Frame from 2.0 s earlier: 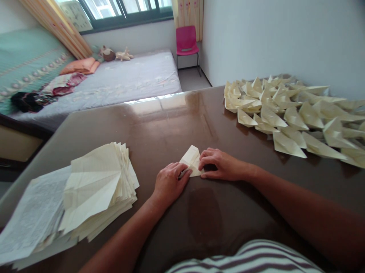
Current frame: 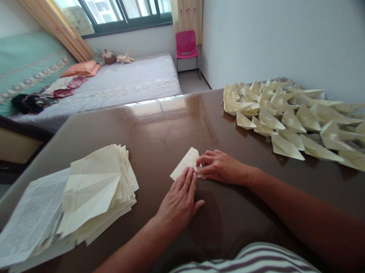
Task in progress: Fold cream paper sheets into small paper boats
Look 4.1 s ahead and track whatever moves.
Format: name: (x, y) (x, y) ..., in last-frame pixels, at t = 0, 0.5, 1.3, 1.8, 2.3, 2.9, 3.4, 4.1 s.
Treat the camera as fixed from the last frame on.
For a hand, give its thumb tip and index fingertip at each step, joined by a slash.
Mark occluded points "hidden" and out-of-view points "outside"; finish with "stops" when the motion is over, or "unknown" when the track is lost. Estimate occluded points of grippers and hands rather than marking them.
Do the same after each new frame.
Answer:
folded cream paper sheet: (188, 164) (189, 162) (191, 162) (192, 164) (190, 164) (184, 168) (185, 174) (190, 172)
left hand: (204, 202)/(197, 175) (201, 199)/(194, 171) (197, 199)/(193, 171) (187, 177)/(188, 165) (185, 176)/(187, 160) (178, 168)/(182, 157) (182, 166)/(186, 153) (179, 169)/(185, 158)
right hand: (202, 179)/(196, 175) (203, 178)/(198, 178) (210, 180)/(201, 182) (201, 170)/(200, 170) (196, 175)/(193, 169) (195, 181)/(190, 176) (196, 178)/(192, 175) (197, 174)/(192, 166)

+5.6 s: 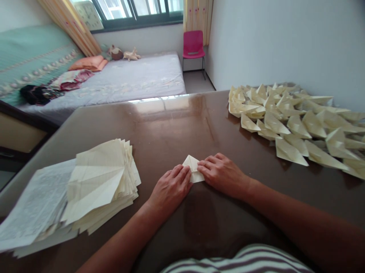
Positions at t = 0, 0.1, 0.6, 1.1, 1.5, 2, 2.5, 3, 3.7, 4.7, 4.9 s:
left hand: (190, 183)/(192, 173) (190, 181)/(192, 174) (192, 184)/(192, 172) (192, 177)/(193, 168) (190, 177)/(193, 173) (184, 167)/(185, 167) (182, 165)/(184, 162) (196, 182)/(198, 170) (193, 182)/(194, 169) (189, 181)/(195, 171) (189, 179)/(193, 169)
right hand: (203, 173)/(200, 171) (203, 174)/(200, 172) (202, 174)/(198, 171) (202, 172)/(201, 172) (201, 176)/(197, 170) (203, 163)/(201, 166) (202, 162)/(203, 163) (202, 162)/(203, 163) (209, 178)/(204, 172) (211, 178)/(206, 173) (216, 175)/(212, 174)

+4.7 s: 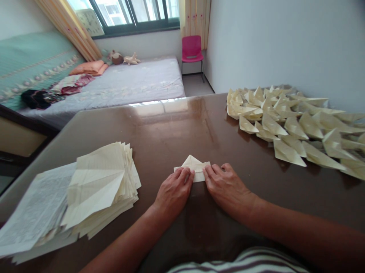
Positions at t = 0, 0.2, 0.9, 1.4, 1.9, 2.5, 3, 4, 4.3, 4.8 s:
folded cream paper sheet: (194, 168) (195, 169) (195, 169) (196, 167) (195, 169) (196, 174) (194, 177) (193, 171) (193, 172) (185, 170)
left hand: (189, 183)/(195, 173) (189, 181)/(193, 171) (188, 178)/(192, 171) (197, 179)/(197, 172) (197, 183)/(195, 171) (194, 181)/(194, 171) (189, 178)/(191, 169) (185, 176)/(190, 167) (183, 174)/(189, 165) (188, 173)/(190, 165)
right hand: (211, 180)/(205, 175) (215, 177)/(211, 176) (212, 170)/(211, 172) (205, 168)/(207, 165) (205, 169)/(206, 167) (206, 173)/(204, 175) (200, 179)/(201, 174) (204, 172)/(206, 174) (204, 164)/(205, 167) (201, 170)/(195, 157)

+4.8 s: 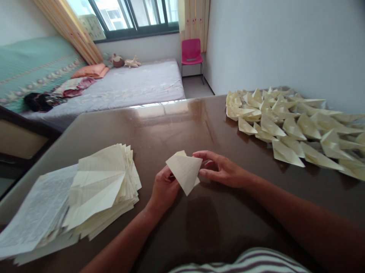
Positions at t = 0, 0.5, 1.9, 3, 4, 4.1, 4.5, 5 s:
folded cream paper sheet: (185, 171) (198, 179) (197, 182) (203, 183) stops
left hand: (188, 174)/(190, 167) (184, 173)/(187, 172) (183, 184)/(187, 178) (200, 193)/(203, 177) (202, 198)/(205, 180) stops
right hand: (201, 171)/(194, 159) (204, 167)/(197, 161) (201, 179)/(191, 174) (209, 169)/(211, 169) (214, 178)/(215, 179) (212, 178)/(214, 179) (210, 180)/(207, 176) (209, 181)/(204, 176)

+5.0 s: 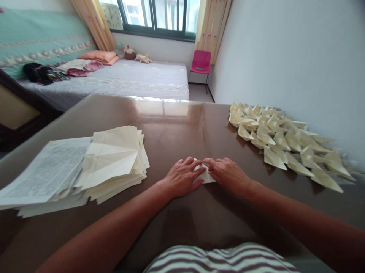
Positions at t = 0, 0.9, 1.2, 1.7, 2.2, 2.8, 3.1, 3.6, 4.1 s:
folded cream paper sheet: (204, 173) (204, 172) (197, 175) (200, 174) (198, 170) (197, 169) stops
left hand: (203, 181)/(207, 169) (196, 186)/(204, 176) (180, 168)/(188, 161) (188, 184)/(189, 182) (191, 178)/(191, 180) (189, 170)/(187, 172) (189, 169)/(187, 171) (196, 180)/(202, 174) (194, 180)/(203, 173)
right hand: (211, 170)/(206, 166) (213, 178)/(210, 177) (214, 181)/(213, 179) (209, 186)/(206, 171) (212, 175)/(209, 176) (209, 168)/(212, 170) (209, 169)/(212, 170) (208, 168)/(211, 170) (211, 179)/(206, 174)

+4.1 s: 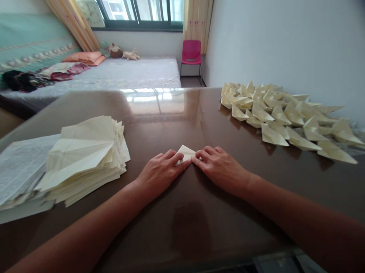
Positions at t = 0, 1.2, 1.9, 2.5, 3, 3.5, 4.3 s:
folded cream paper sheet: (186, 154) (187, 156) (187, 154) (184, 169) (178, 179) (177, 179) (187, 157)
left hand: (182, 169)/(191, 161) (169, 170)/(172, 166) (171, 166)/(178, 160) (186, 163)/(188, 155) (188, 169)/(180, 164) (189, 166)/(183, 167) (183, 162)/(182, 152)
right hand: (200, 166)/(195, 161) (209, 165)/(205, 162) (199, 161)/(202, 158) (196, 169)/(193, 167) (194, 165)/(192, 163) (193, 168)/(191, 167) (203, 156)/(202, 158)

